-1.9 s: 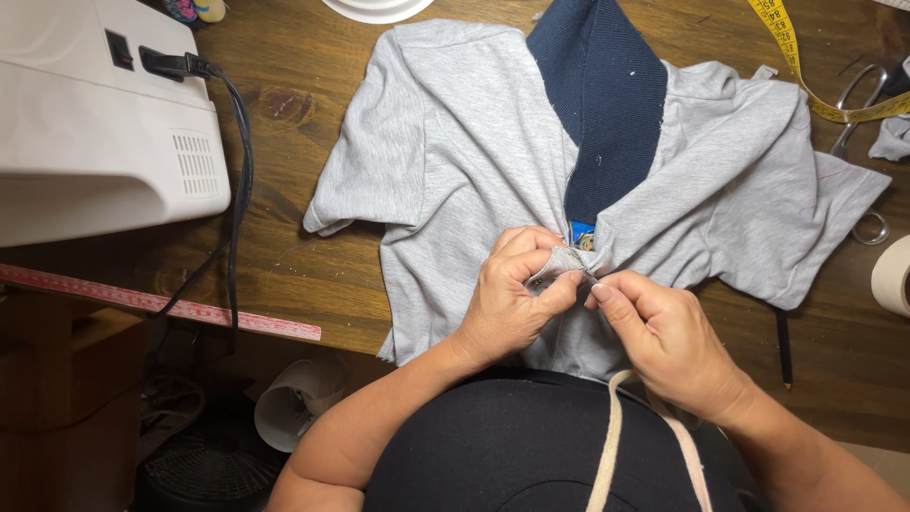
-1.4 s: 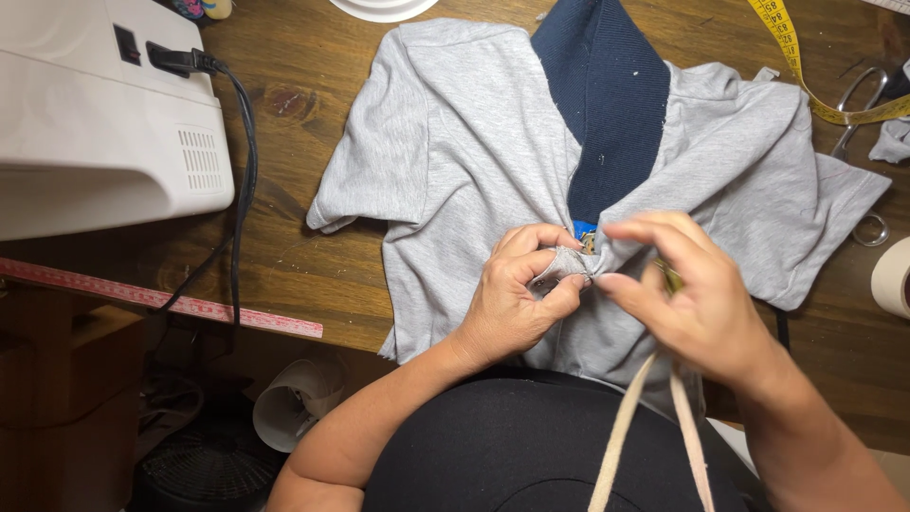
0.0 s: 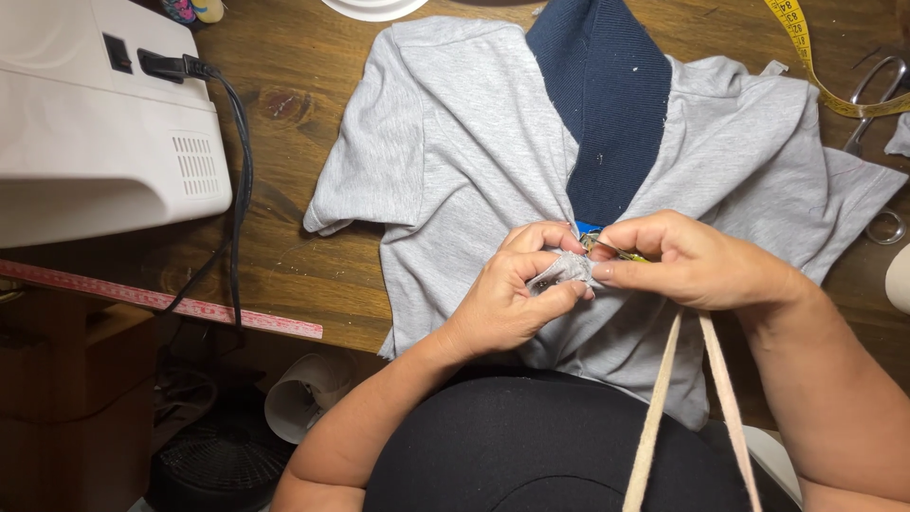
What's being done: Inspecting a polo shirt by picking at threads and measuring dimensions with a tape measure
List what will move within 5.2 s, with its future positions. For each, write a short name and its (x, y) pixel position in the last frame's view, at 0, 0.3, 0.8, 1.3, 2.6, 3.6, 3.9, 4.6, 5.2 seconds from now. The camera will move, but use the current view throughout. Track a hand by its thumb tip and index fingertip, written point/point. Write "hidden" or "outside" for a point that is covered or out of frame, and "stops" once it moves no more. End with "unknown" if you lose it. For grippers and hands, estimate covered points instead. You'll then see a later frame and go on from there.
yellow-green thread snips: (633, 257) (633, 254) (635, 316) (624, 306) (636, 324) (626, 333) (625, 330) (659, 300) (650, 261)
left hand: (581, 289)/(590, 294) (576, 283)/(588, 286) (580, 281)/(591, 284) (580, 280)/(589, 286) (582, 277)/(593, 278) (593, 277)/(589, 291) (598, 277)/(584, 294) (592, 289)/(575, 292) (540, 217)/(507, 211)
right hand: (597, 273)/(591, 292) (592, 260)/(598, 279) (629, 307)/(585, 321) (621, 299)/(602, 334) (623, 291)/(596, 320) (624, 291)/(584, 308) (620, 287)/(588, 308) (607, 293)/(602, 265) (612, 266)/(613, 281)

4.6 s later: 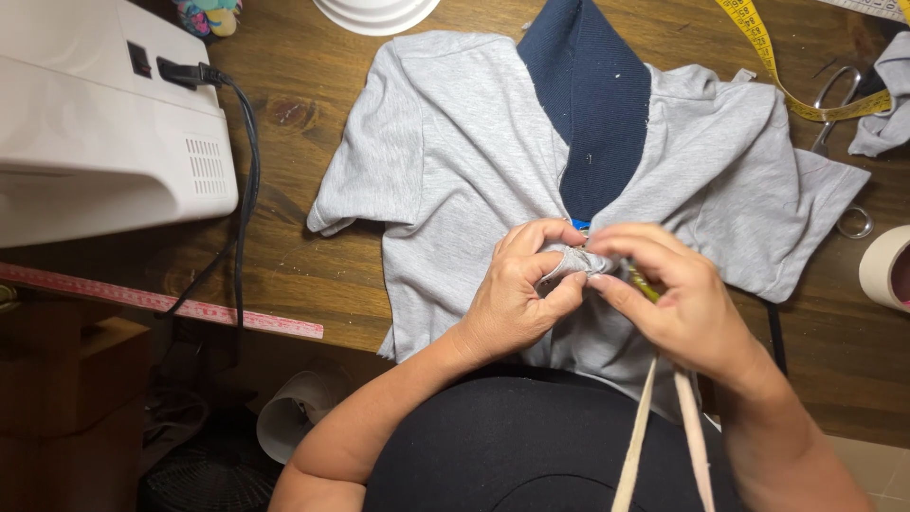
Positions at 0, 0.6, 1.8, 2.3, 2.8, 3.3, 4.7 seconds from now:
grey polo shirt with navy collar: (563, 203) (564, 199) (569, 197) (567, 198) (566, 194) (571, 193) (575, 189)
yellow-green thread snips: (644, 286) (635, 252) (626, 251) (628, 249) (683, 242) (641, 253) (608, 308)
left hand: (582, 279)/(566, 283) (532, 208)/(501, 204) (571, 255)/(569, 258) (577, 247)/(574, 261) (577, 246)/(579, 258) (578, 245)/(580, 249) (577, 233)/(581, 238)
right hand: (596, 282)/(591, 255) (600, 257)/(601, 272) (586, 255)/(589, 261) (590, 254)/(598, 267) (652, 226)/(648, 216) (600, 242)/(597, 241) (614, 266)/(571, 278)

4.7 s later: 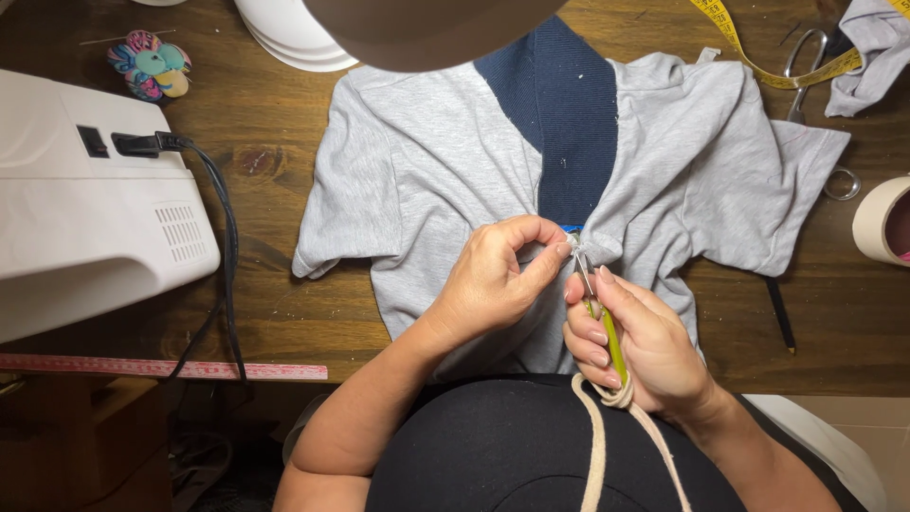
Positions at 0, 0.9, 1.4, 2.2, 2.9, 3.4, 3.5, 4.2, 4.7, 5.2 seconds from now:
yellow-green thread snips: (603, 317) (601, 319) (600, 318) (602, 313) (608, 308) (646, 285) (633, 275) (646, 274) (632, 290) (621, 285)
left hand: (560, 249)/(565, 253) (561, 248)/(564, 255) (562, 249)/(563, 255) (573, 254)/(570, 260) (574, 256)/(572, 263) (575, 259)/(569, 261) (574, 265)/(564, 270) (582, 282)/(605, 263) (573, 255)/(575, 248) (559, 234)/(559, 252)
right hand: (603, 274)/(562, 291) (602, 275)/(563, 297) (600, 271)/(564, 294) (595, 267)/(577, 295) (602, 267)/(581, 294) (597, 277)/(608, 233) (588, 272)/(593, 244) (598, 281)/(594, 281) (576, 293)/(582, 272) (574, 275)/(582, 273)

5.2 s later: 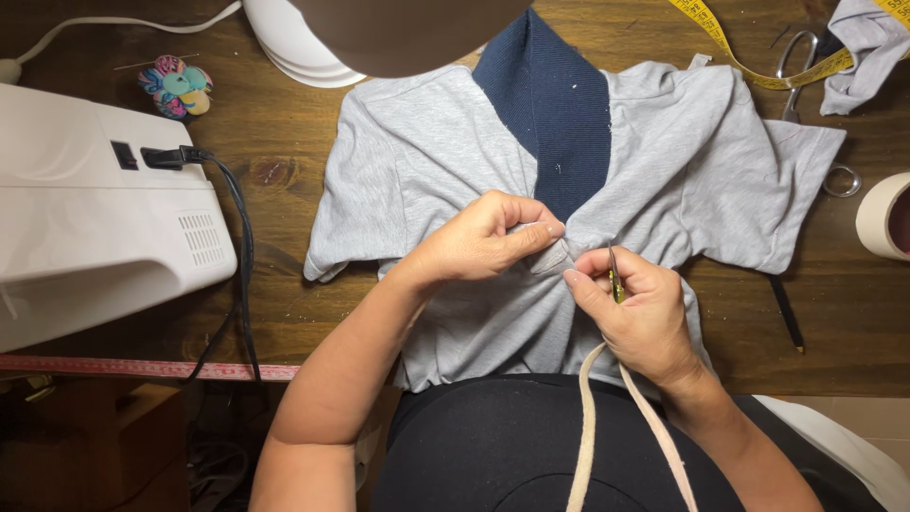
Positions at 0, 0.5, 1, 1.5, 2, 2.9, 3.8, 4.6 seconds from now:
yellow-green thread snips: (616, 283) (606, 275) (616, 286) (611, 288) (598, 289) (565, 325) (556, 320) (555, 315)
left hand: (553, 234)/(555, 252) (554, 241)/(556, 259) (541, 249)/(547, 263) (530, 245)/(530, 266) (544, 264)/(550, 266) (539, 254)/(550, 247) (532, 253)/(544, 251) (545, 251)/(552, 255)
right hand: (570, 274)/(578, 272) (565, 249)/(567, 249) (562, 263)/(571, 252) (578, 249)/(577, 255) (561, 257)/(556, 263) (559, 287)/(538, 289) (551, 276)/(532, 291) (553, 273)/(532, 287)

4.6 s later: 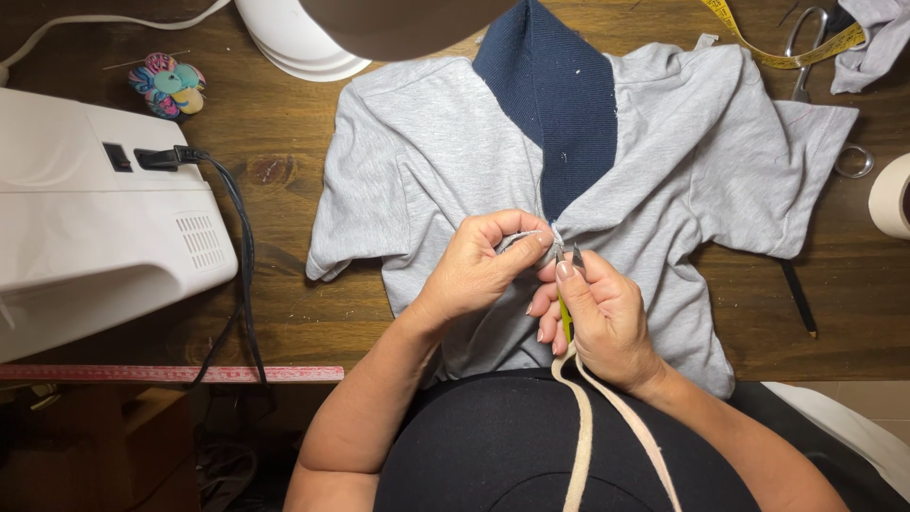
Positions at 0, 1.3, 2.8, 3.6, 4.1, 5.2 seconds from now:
yellow-green thread snips: (567, 307) (570, 305) (609, 271) (647, 234) (635, 252) (596, 301)
right hand: (565, 264)/(543, 279) (567, 264)/(548, 276) (560, 239)/(562, 235) (599, 218)/(610, 231) (580, 229)/(586, 234) (597, 247)/(560, 282)

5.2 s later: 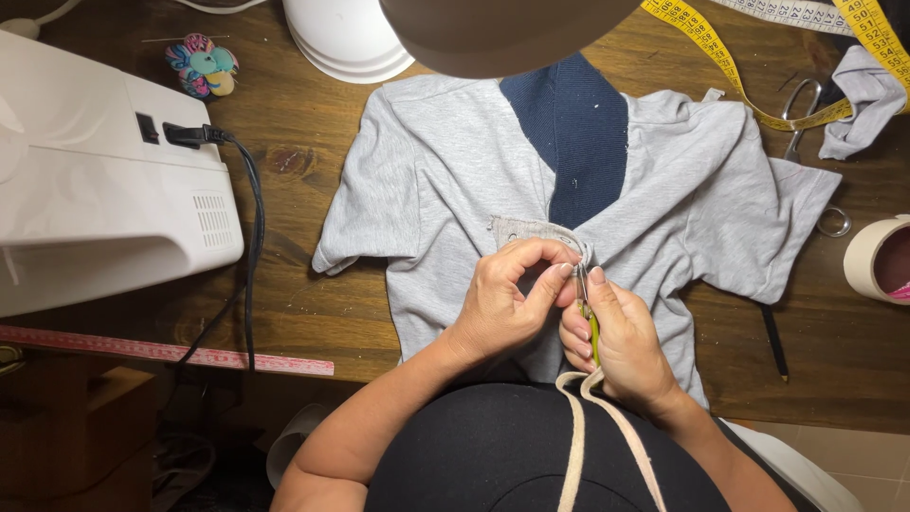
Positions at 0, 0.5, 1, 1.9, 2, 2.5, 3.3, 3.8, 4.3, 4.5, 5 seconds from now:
yellow-green thread snips: (590, 321) (588, 320) (590, 316) (624, 291) (621, 291) (628, 293) (623, 305) (622, 303) (625, 291) stops
left hand: (567, 259)/(570, 268) (565, 266)/(567, 280) (564, 268)/(567, 277) (571, 278)/(570, 263) (571, 279)/(573, 264) (577, 257)/(585, 255) (569, 266)/(562, 269) (562, 285)/(561, 277) (565, 280)/(566, 276) (560, 270)/(565, 267) (559, 272)/(578, 251)
right hand: (596, 270)/(557, 299) (593, 273)/(559, 302) (594, 271)/(562, 302) (580, 280)/(588, 268) (586, 277)/(589, 266) (589, 279)/(591, 273) (577, 280)/(582, 276) (581, 280)/(581, 283) (579, 276)/(569, 248) (573, 289)/(571, 256) (572, 285)/(572, 277)

